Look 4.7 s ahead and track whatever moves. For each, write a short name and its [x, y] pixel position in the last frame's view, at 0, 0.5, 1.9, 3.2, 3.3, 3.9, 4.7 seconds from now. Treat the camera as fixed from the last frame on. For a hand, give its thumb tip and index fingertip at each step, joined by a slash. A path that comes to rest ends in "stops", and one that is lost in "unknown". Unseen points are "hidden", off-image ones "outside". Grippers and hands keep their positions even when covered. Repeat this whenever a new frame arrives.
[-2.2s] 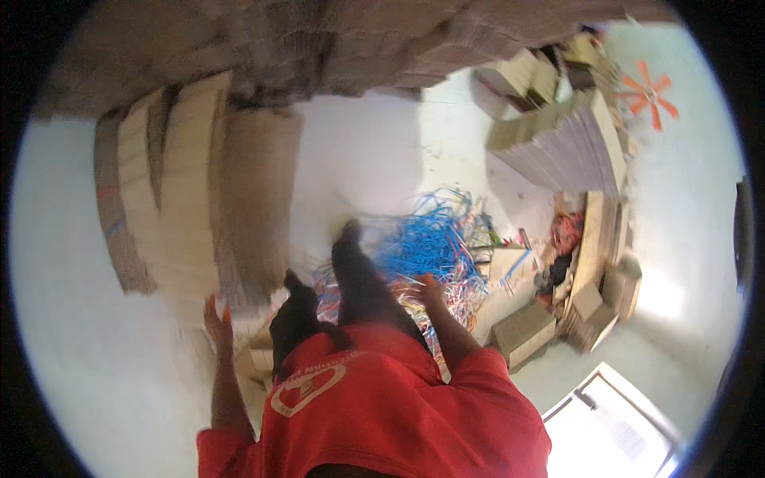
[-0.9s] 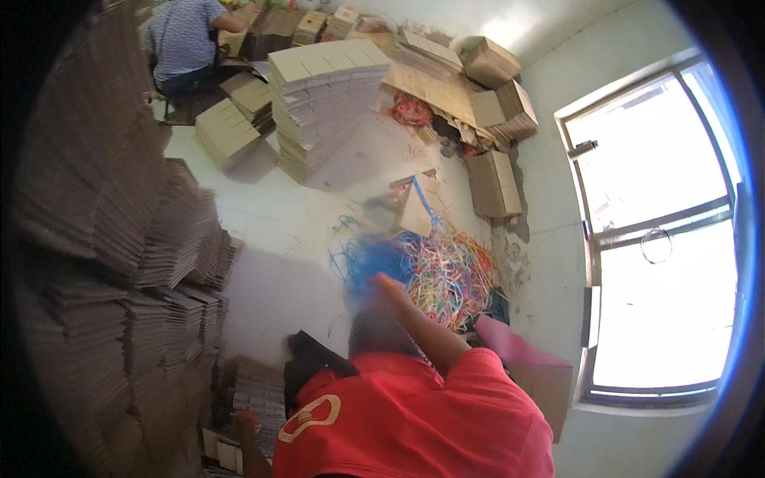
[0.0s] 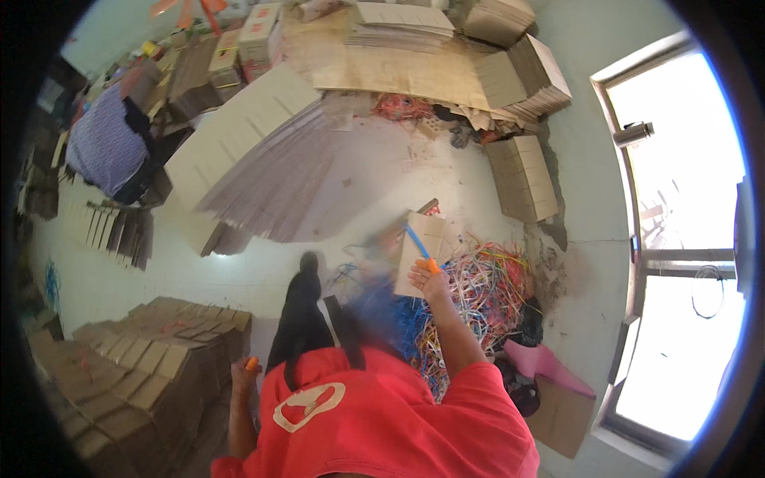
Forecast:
stack of short slotted cardboard sheets: [540, 74] [540, 74] [540, 74] [530, 55] [522, 48] [485, 70] [485, 70]
left hand: [257, 360]/[256, 362] [306, 142]/[307, 137] [513, 67]/[508, 78] [510, 57]/[508, 63] [505, 46]/[504, 50] [463, 65]/[448, 70] [483, 62]/[473, 57]
right hand: [433, 258]/[418, 262] [440, 303]/[425, 302] [572, 99]/[561, 103] [558, 68]/[552, 74] [547, 68]/[538, 72] [505, 137]/[500, 140] [555, 121]/[551, 122]

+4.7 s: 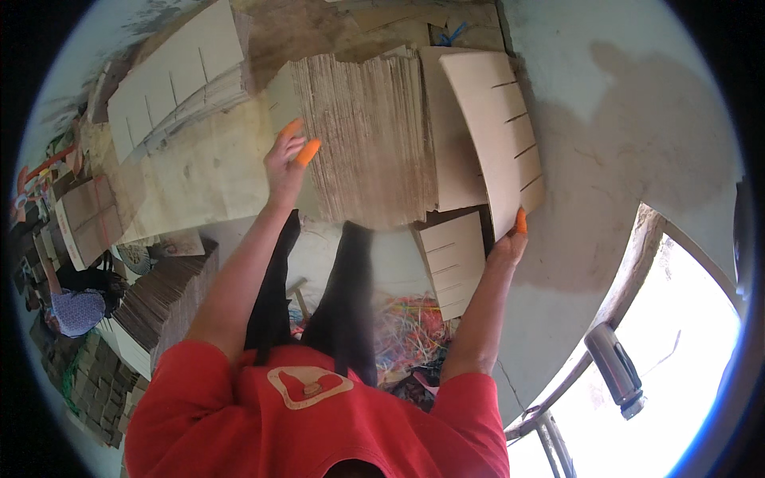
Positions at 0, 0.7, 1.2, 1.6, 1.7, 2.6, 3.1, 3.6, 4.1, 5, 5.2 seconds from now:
short slotted cardboard sheet: [496, 137] [209, 182] [276, 131] [274, 155] stops
stack of long slotted cardboard sheets: [454, 263] [454, 263] [454, 263] [454, 263] [454, 263] [454, 263] [454, 263] [443, 256] [437, 262] [381, 314] [322, 301]
left hand: [315, 143]/[302, 122] [216, 223]/[208, 192] [279, 181]/[268, 144] [265, 118]/[242, 78] [233, 87]/[231, 35] [269, 159]/[277, 136] [395, 194]/[386, 183] [422, 199]/[418, 189] [402, 205]/[398, 198] [288, 252]/[301, 238] [222, 265]/[236, 245]
right hand: [519, 209]/[513, 202] [329, 251]/[315, 250] [334, 287]/[331, 281] [335, 290]/[334, 282] [341, 291]/[338, 285] [377, 301]/[368, 296] [461, 325]/[453, 312] [467, 306]/[458, 296] [458, 324]/[449, 313] [478, 348]/[467, 333] [487, 318]/[474, 298]

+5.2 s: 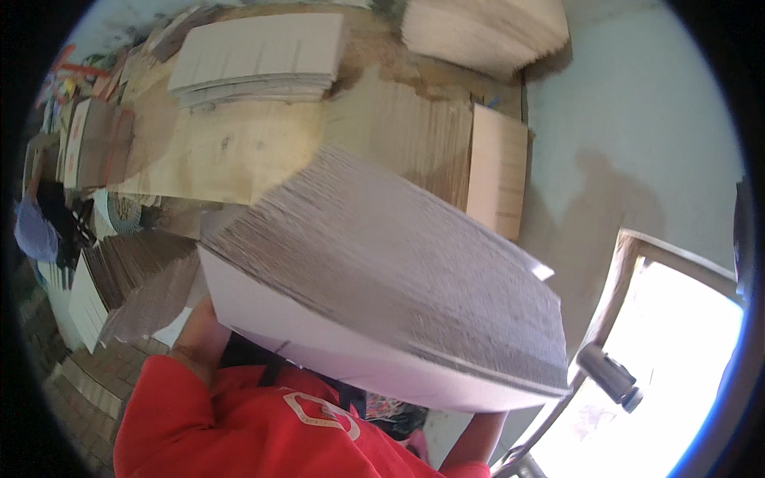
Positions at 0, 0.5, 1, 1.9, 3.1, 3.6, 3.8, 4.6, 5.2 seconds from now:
stack of long slotted cardboard sheets: [382, 281] [284, 92] [257, 58] [258, 59] [266, 66] [295, 67] [354, 58] stops
left hand: [259, 221]/[276, 212] [138, 112]/[152, 110] [120, 82]/[136, 82] [122, 79]/[128, 74] [133, 63]/[138, 51] [133, 92]/[124, 85] [167, 173]/[161, 153] [215, 301]/[217, 274] [211, 279]/[213, 259]
right hand: [533, 318]/[515, 304] [442, 31]/[421, 42] [412, 9]/[391, 19] [383, 9]/[375, 24] [344, 10]/outside [369, 20]/[385, 10] [303, 187]/[302, 172] [265, 355]/[268, 344] [272, 346]/[274, 346]

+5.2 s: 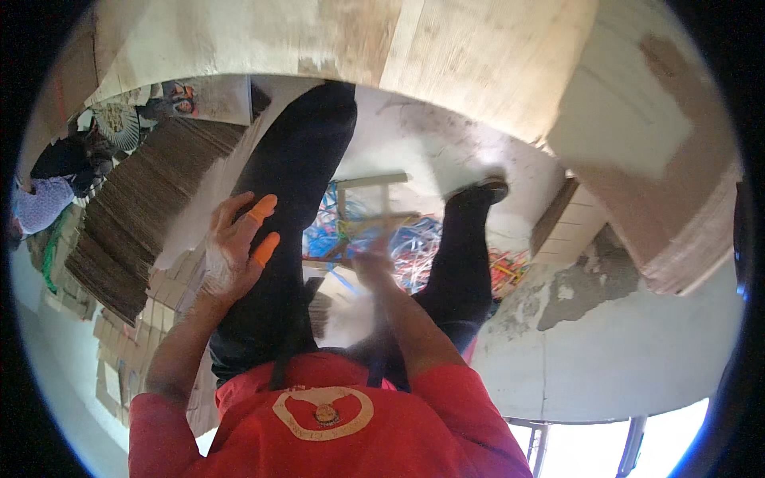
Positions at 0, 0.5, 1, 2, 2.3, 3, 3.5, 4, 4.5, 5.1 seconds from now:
short slotted cardboard sheet: [639, 119] [639, 119] [639, 119] [639, 119] [639, 119] [682, 105] hidden hidden hidden hidden
small stool with cardboard seat: [359, 245] [390, 214] [391, 187] [398, 150] stops
left hand: [269, 234]/[269, 200] [271, 176]/[266, 128] [234, 127]/[231, 87] [236, 113]/[205, 86] [237, 113]/[203, 86] [228, 111]/[199, 88] unknown
right hand: [354, 255]/[355, 251] [395, 220]/[407, 208] [408, 173]/[410, 172] [610, 342]/[621, 349] [708, 200]/[729, 225] [709, 206]/[716, 209] [723, 321]/[722, 320] unknown

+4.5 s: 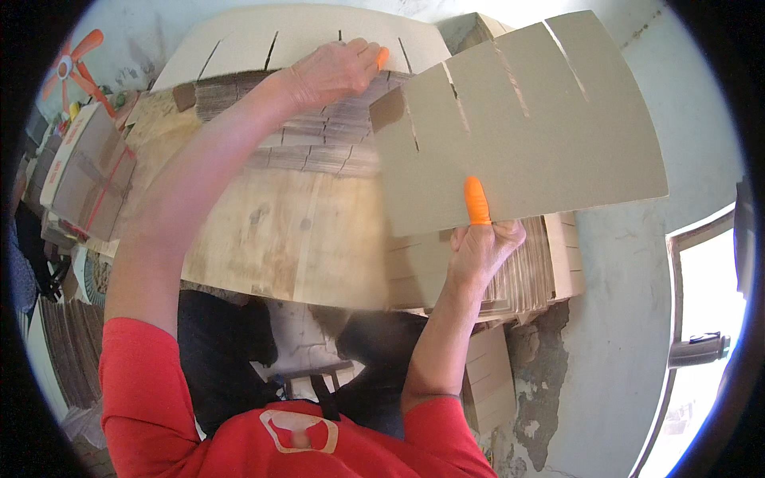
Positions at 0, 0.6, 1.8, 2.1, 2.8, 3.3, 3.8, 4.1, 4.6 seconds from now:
short slotted cardboard sheet: [516, 129] [520, 115] [519, 119] [495, 124] [492, 121] [495, 123] [486, 133] [478, 134] [462, 130]
long slotted cardboard sheet: [305, 45] [281, 79] [265, 141] [277, 184] [318, 203] [313, 206] [308, 252] [303, 265] hidden
long slotted cardboard sheet: hidden hidden hidden [308, 38] [299, 37] [285, 79] [270, 138] [265, 157] [301, 196]
left hand: [353, 70]/[380, 52] [331, 109]/[349, 88] [340, 196]/[349, 178] [363, 224]/[366, 189] [355, 52]/[363, 42] [351, 107]/[355, 95] [335, 169]/[339, 150] [335, 202]/[337, 184] [347, 48]/[354, 22]
right hand: [483, 199]/[471, 193] [463, 187]/[459, 188] [456, 194]/[451, 183] [422, 195]/[426, 186] [418, 202]/[425, 198] [415, 191]/[420, 189] [442, 194]/[448, 199] [434, 193]/[434, 196] [431, 205]/[429, 197]

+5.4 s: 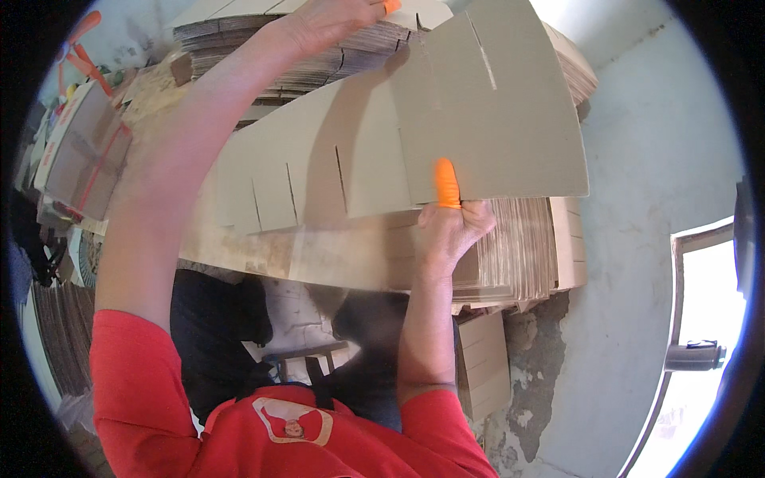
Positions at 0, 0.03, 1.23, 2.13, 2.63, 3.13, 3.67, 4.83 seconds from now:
short slotted cardboard sheet: [490, 110] [490, 111] [455, 118] [450, 119] [452, 110] [422, 118] [381, 196] [357, 190]
long slotted cardboard sheet: hidden hidden hidden hidden hidden [299, 276] [293, 236] [268, 236]
long slotted cardboard sheet: [313, 161] [314, 161] hidden hidden hidden [314, 254] [278, 217] [262, 206]
long slotted cardboard sheet: [299, 10] [300, 10] [281, 151] [312, 165] [309, 183] [327, 225] [283, 193] [265, 179]
long slotted cardboard sheet: hidden hidden hidden [272, 17] [289, 50] [284, 163] [292, 171] [265, 156]
left hand: [375, 17]/[380, 3] [375, 18]/[380, 3] [361, 222]/[366, 196] [372, 10]/[372, 2] [371, 92]/[374, 79] [316, 241]/[320, 176] [219, 209]/[227, 191] [128, 198]/[159, 177]
right hand: [434, 174]/[436, 169] [436, 174]/[438, 168] [453, 177]/[450, 169] [440, 173]/[441, 160] [426, 168]/[445, 157] [408, 183]/[443, 128] [420, 103]/[421, 95] [399, 267]/[388, 225]

